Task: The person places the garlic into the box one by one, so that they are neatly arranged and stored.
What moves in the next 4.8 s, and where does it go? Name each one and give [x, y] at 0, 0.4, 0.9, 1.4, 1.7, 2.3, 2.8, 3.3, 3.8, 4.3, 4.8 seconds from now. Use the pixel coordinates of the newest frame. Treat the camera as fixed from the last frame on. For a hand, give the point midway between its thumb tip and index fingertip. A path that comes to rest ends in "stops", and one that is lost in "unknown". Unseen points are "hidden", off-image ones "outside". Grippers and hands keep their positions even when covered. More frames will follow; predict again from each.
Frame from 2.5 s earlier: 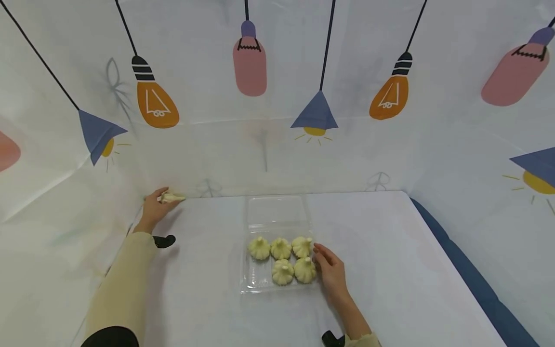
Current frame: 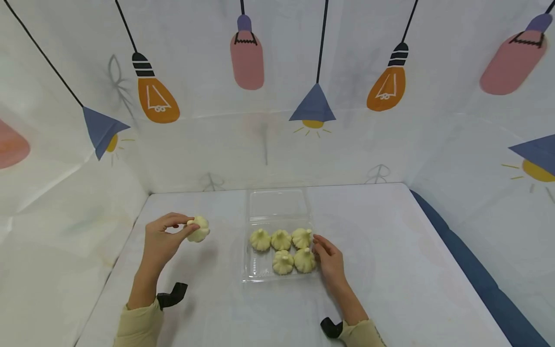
white garlic bulb: [199, 229] [208, 236] [228, 251] [241, 256] [250, 259] [257, 260] [260, 262] stops
left hand: [192, 226] [204, 232] [225, 247] [240, 252] [250, 254] [258, 255] [261, 257] [263, 258] stops

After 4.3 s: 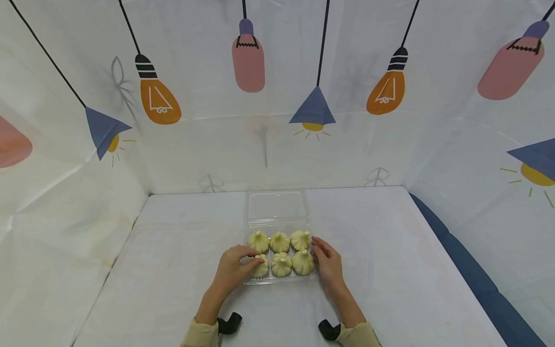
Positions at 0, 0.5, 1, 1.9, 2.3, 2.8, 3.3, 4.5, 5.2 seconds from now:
left hand: [262, 262] [261, 264] [262, 263] [262, 262] [261, 261] [259, 261] [251, 254] [240, 223] [240, 210]
right hand: [316, 244] [315, 244] [316, 244] [316, 244] [316, 244] [316, 244] [321, 242] [320, 208] [310, 206]

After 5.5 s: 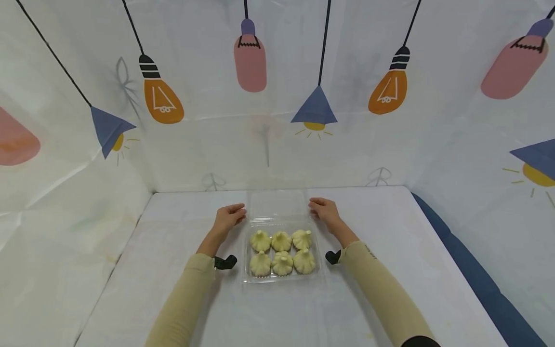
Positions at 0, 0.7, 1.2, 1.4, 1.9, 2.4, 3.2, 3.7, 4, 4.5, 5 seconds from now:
clear plastic hinged box: [280, 238] [279, 226] [277, 217] [278, 218] [278, 224] [278, 230] [278, 235] stops
left hand: [243, 210] [242, 199] [241, 195] [241, 196] [241, 202] [236, 211] [236, 227] [236, 238] [238, 243] [238, 249] [239, 252]
right hand: [311, 203] [313, 192] [313, 188] [314, 190] [317, 193] [319, 202] [319, 226] [317, 242] [316, 247] [316, 251] [317, 252]

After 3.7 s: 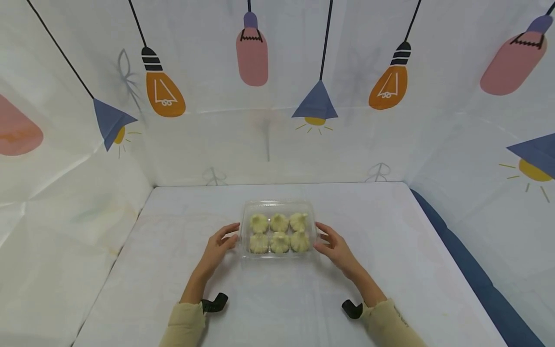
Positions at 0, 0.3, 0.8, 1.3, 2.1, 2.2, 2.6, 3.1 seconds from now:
left hand: [237, 232] [239, 236] [240, 242] [240, 245] stops

